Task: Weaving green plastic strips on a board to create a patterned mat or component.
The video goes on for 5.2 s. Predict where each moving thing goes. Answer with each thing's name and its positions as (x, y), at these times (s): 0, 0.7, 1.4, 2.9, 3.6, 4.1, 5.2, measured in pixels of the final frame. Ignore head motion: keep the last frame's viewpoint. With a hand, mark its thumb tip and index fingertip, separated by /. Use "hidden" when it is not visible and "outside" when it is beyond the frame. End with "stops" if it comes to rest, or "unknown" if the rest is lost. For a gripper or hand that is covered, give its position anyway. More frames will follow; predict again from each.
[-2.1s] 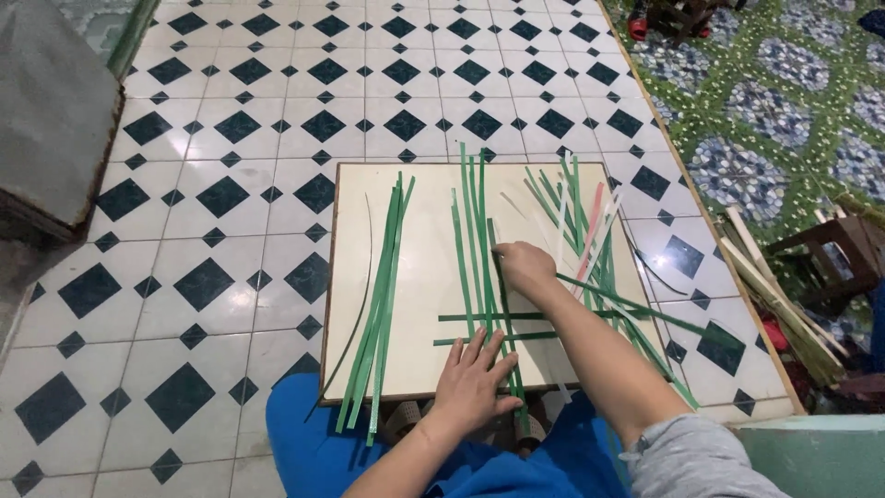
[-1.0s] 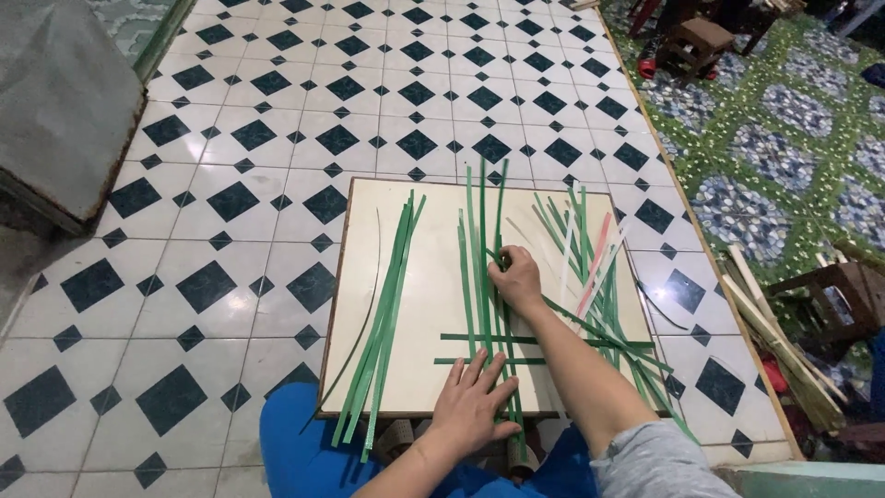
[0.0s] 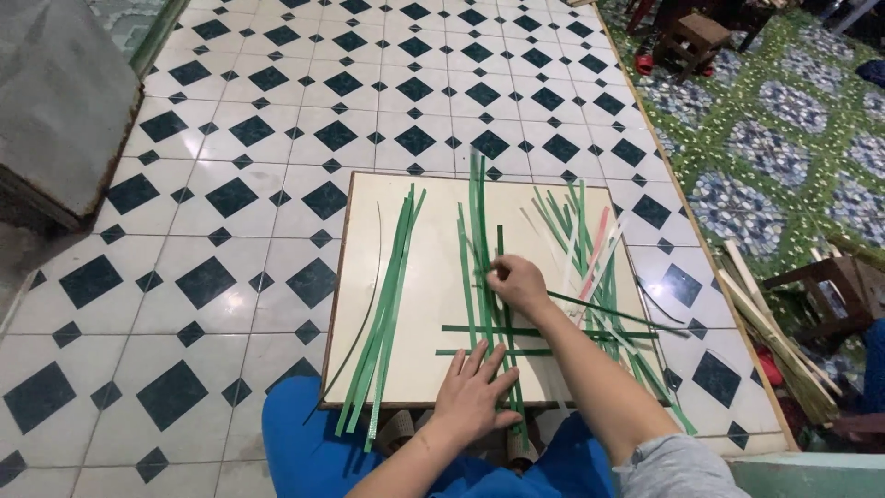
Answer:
dark green plastic cross strip: (578, 302) (578, 324) (530, 370) (603, 315) (590, 301) (577, 319) (585, 337)
green plastic cross strip: (532, 332) (532, 332) (532, 332) (532, 332) (532, 332) (532, 332) (571, 342)
left hand: (520, 417)/(517, 368) (522, 416)/(516, 372) (522, 416)/(517, 372) (521, 417)/(517, 368) (520, 418)/(518, 370) (521, 418)/(517, 370) (474, 368)/(476, 346)
right hand: (490, 274)/(490, 270) (483, 282)/(483, 286) (485, 271)/(483, 268) (534, 272)/(527, 275) (514, 312)/(510, 312) (508, 319)/(503, 307) (491, 336)/(484, 314)

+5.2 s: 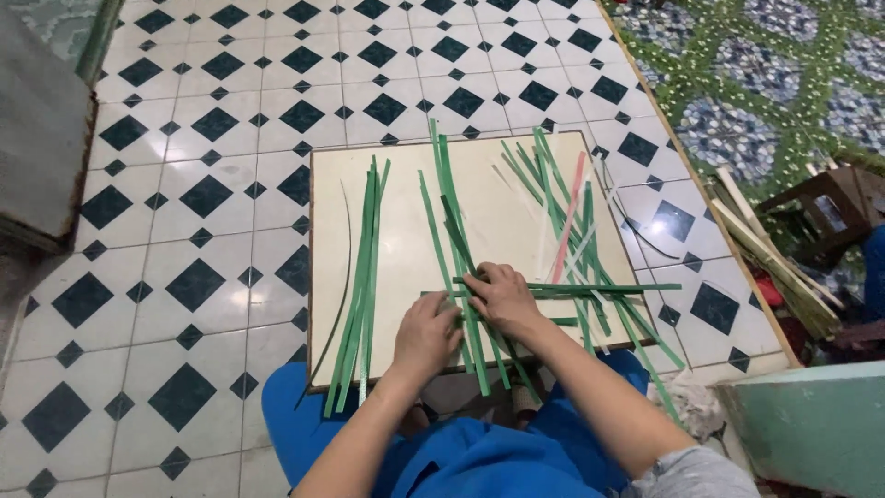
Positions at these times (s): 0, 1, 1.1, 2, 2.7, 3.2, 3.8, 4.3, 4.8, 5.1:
very dark green plastic strip: (484, 295) (471, 258) (472, 259) (477, 269) (477, 269) (478, 278) stops
long green plastic strip: (456, 256) (457, 251) (457, 249) (437, 221) (459, 220) (451, 243) stops
left hand: (458, 333)/(457, 311) (435, 190)/(436, 176) (430, 184)/(429, 167) (428, 176)/(434, 176) (461, 174)/(463, 169) (444, 275)/(448, 275) (454, 278)/(454, 273) stops

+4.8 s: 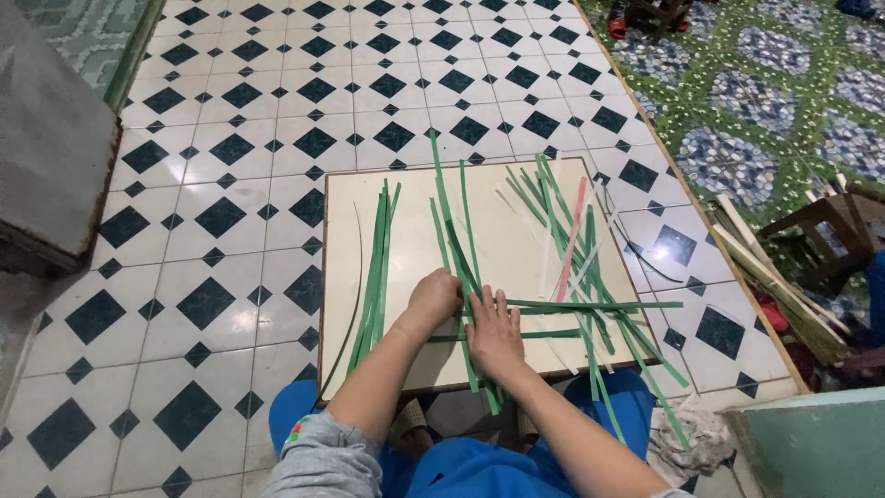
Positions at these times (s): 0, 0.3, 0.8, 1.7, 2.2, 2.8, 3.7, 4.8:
dark green plastic cross strip: (561, 304) (556, 299) (553, 292) (548, 291) (537, 288) stops

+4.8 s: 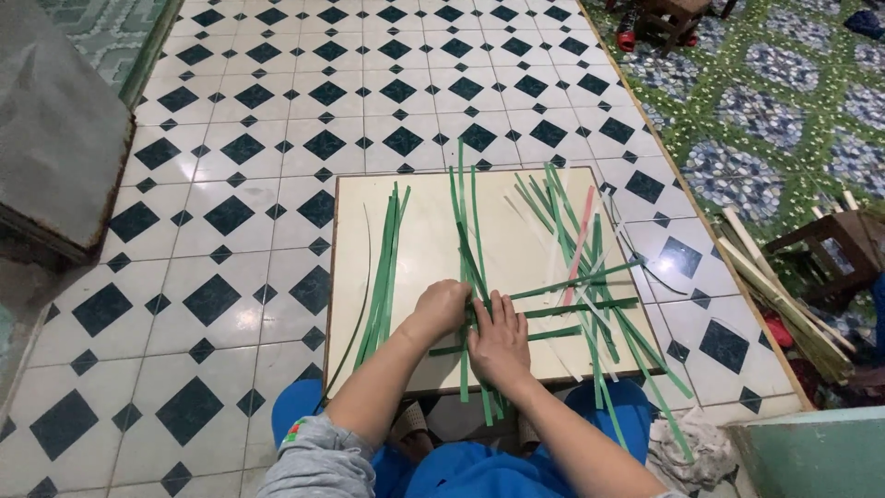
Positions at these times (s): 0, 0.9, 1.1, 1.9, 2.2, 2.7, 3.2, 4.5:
green plastic cross strip: (506, 340) (505, 342) (505, 341) (501, 342) (504, 344) (522, 361) (516, 355) (509, 348)
very dark green plastic strip: (487, 303) (485, 304) (485, 304) (487, 310) (485, 310) (484, 311) (484, 311) (496, 321)
long green plastic strip: (469, 271) (466, 274) (466, 273) (464, 275) (462, 275) (444, 279) (445, 277) (448, 285)
green plastic strip: (467, 281) (465, 284) (465, 281) (467, 286) (459, 289) (448, 294) stops
left hand: (458, 304)/(462, 307) (460, 304)/(465, 314) (461, 307)/(468, 312) (439, 368)/(444, 360) (434, 369)/(444, 362) (447, 346)/(446, 343) (443, 347)/(439, 336) (452, 341)/(448, 337)
right hand: (471, 331)/(475, 303) (471, 333)/(474, 303) (470, 333)/(474, 302) (468, 332)/(474, 303) (467, 332)/(472, 303) (464, 336)/(465, 308) (463, 332)/(466, 306) (501, 353)/(480, 311)

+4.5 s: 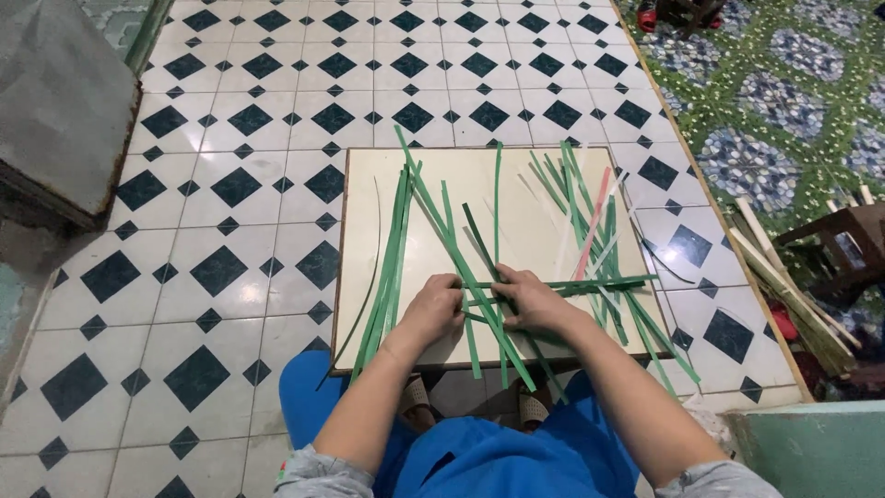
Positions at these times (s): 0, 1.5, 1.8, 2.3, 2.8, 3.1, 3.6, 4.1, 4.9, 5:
green plastic cross strip: (519, 325) (520, 312) (517, 312) (502, 312) stops
short green plastic strip: (460, 281) (466, 274) (461, 273) (464, 273) (463, 271) (462, 269) (455, 265) stops
long green plastic strip: (459, 260) (464, 254) (465, 254) (467, 252) (468, 252) (468, 252) (470, 251) stops
green plastic strip: (460, 273) (466, 268) (467, 268) (471, 269) (471, 268) (471, 268) (473, 268) stops
left hand: (461, 316)/(457, 312) (458, 321)/(479, 270) (517, 337)/(484, 278) (496, 349)/(490, 284) (477, 339)/(461, 304) (440, 345)/(441, 341) (497, 347)/(475, 317) (476, 365)/(472, 307) (452, 334)/(463, 270) (453, 329)/(463, 270)
right hand: (510, 329)/(490, 287) (509, 310)/(498, 287) (507, 311)/(498, 288) (505, 311)/(501, 295) (509, 308)/(495, 287) (510, 307)/(495, 285) (509, 309)/(495, 287) (508, 308)/(494, 287) (514, 311)/(496, 284) (515, 310)/(497, 283)

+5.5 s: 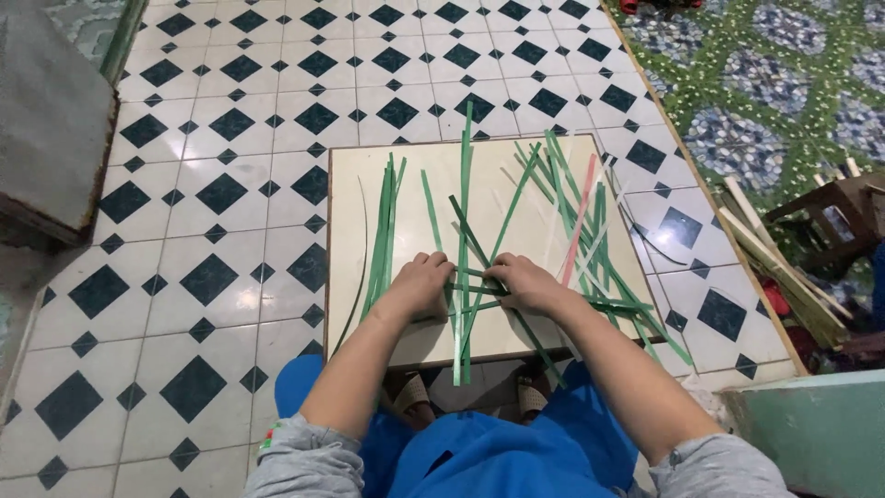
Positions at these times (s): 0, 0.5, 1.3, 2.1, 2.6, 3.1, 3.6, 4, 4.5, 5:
dark green plastic cross strip: (542, 289) (537, 275) (540, 279) (543, 265) (543, 262) (538, 261) (542, 259) (538, 258) (535, 255) (537, 250)
very dark green plastic strip: (505, 293) (503, 295) (503, 292) (503, 287) (498, 284) (488, 281) (488, 283) stops
left hand: (439, 317)/(451, 272) (436, 319)/(449, 283) (452, 318)/(460, 288) (488, 321)/(481, 292) (474, 310)/(473, 288) (481, 317)/(480, 286) (464, 307)/(471, 284) (467, 307)/(469, 285) (470, 318)/(465, 300) (474, 310)/(463, 288)
right hand: (503, 304)/(485, 276) (503, 307)/(483, 276) (497, 302)/(484, 273) (526, 338)/(531, 315) (502, 321)/(514, 302) (527, 301)/(525, 282) (467, 359)/(473, 341) (460, 374)/(459, 361) (432, 254)/(434, 252) (436, 254)/(427, 234)

